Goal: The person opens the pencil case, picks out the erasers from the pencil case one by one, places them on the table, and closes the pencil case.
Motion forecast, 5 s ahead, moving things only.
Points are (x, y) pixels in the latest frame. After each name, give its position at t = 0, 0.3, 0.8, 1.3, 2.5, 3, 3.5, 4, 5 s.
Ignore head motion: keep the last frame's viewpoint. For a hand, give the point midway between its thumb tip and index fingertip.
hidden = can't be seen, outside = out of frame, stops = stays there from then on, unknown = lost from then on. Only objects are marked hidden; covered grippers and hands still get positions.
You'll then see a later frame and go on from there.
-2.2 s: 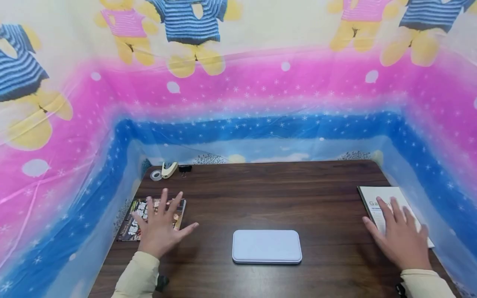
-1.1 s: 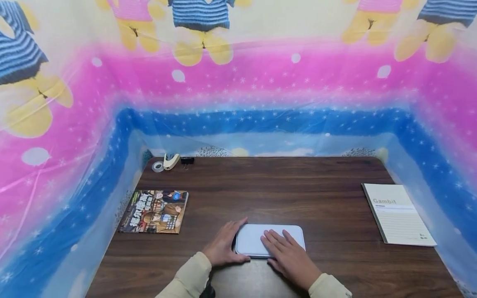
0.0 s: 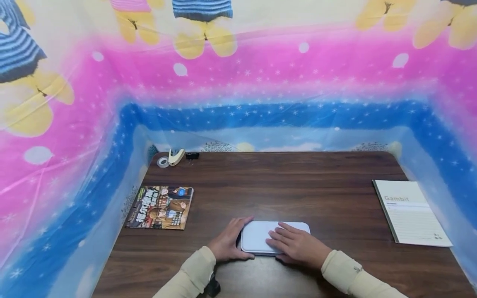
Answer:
white pencil case: (275, 238) (276, 236) (276, 228) stops
pink eraser: hidden hidden (295, 230) (295, 230) (295, 230) (295, 230) (318, 191) (315, 181) (315, 180)
right hand: (265, 242) (275, 224) (290, 187) (291, 188) (295, 223) (290, 225) (312, 188) (309, 179) (280, 220)

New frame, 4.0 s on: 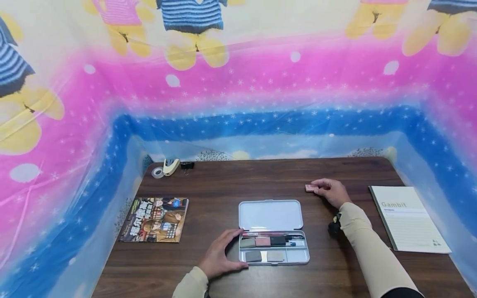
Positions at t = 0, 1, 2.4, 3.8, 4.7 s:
black eraser: (278, 241) (278, 241) (291, 226) (327, 188) (327, 187)
right hand: (305, 185) (277, 229) (288, 222) (323, 185) (258, 237)

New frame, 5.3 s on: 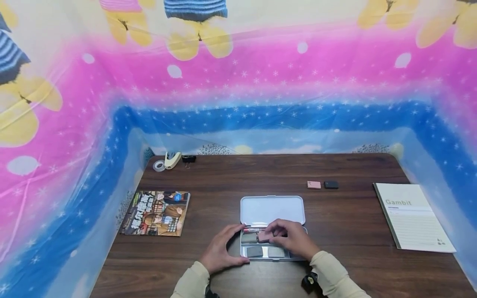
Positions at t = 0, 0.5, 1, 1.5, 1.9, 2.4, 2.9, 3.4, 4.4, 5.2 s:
pink eraser: (265, 236) (309, 197) (314, 195) stops
gray-green eraser: (249, 238) (249, 238) (249, 238) (249, 238) (249, 238) (249, 238) (249, 237) (279, 217) (333, 195) (333, 194)
right hand: (262, 231) (304, 196) (310, 194) (310, 192) (307, 190) (251, 231) (247, 233) (278, 211) (330, 191) (291, 222)

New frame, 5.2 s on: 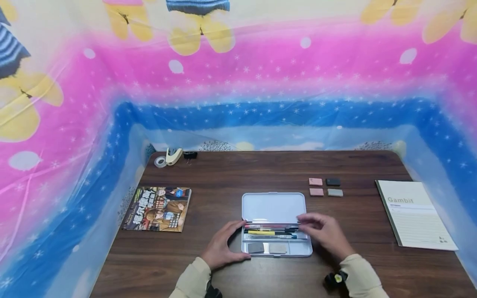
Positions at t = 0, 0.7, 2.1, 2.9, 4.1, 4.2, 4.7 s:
light gray eraser: (278, 248) (277, 248) (319, 203) stops
right hand: (292, 219) (274, 243) (315, 199) (313, 197) (254, 245) (254, 246) (258, 243)

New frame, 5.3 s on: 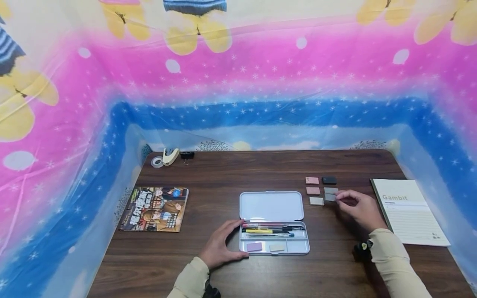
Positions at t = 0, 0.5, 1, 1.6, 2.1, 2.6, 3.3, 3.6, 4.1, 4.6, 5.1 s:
cream white eraser: (277, 248) (277, 248) (277, 248) (277, 248) (274, 247) (277, 243) (317, 210) stops
right hand: (326, 198) (328, 198) (328, 198) (293, 224) (273, 244) (272, 240) (313, 208) (314, 207) (314, 207) (289, 217) (254, 242)

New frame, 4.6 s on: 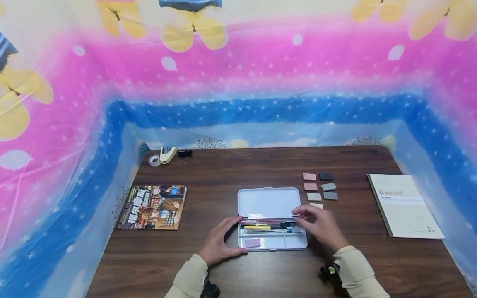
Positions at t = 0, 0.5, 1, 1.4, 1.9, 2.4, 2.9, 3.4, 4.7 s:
purple eraser: (253, 243) (252, 243) (252, 243) (253, 243) (307, 208) (333, 206) stops
right hand: (287, 214) (252, 239) (251, 238) (254, 238) (306, 208) (330, 204) (330, 202) (327, 198) (297, 211)

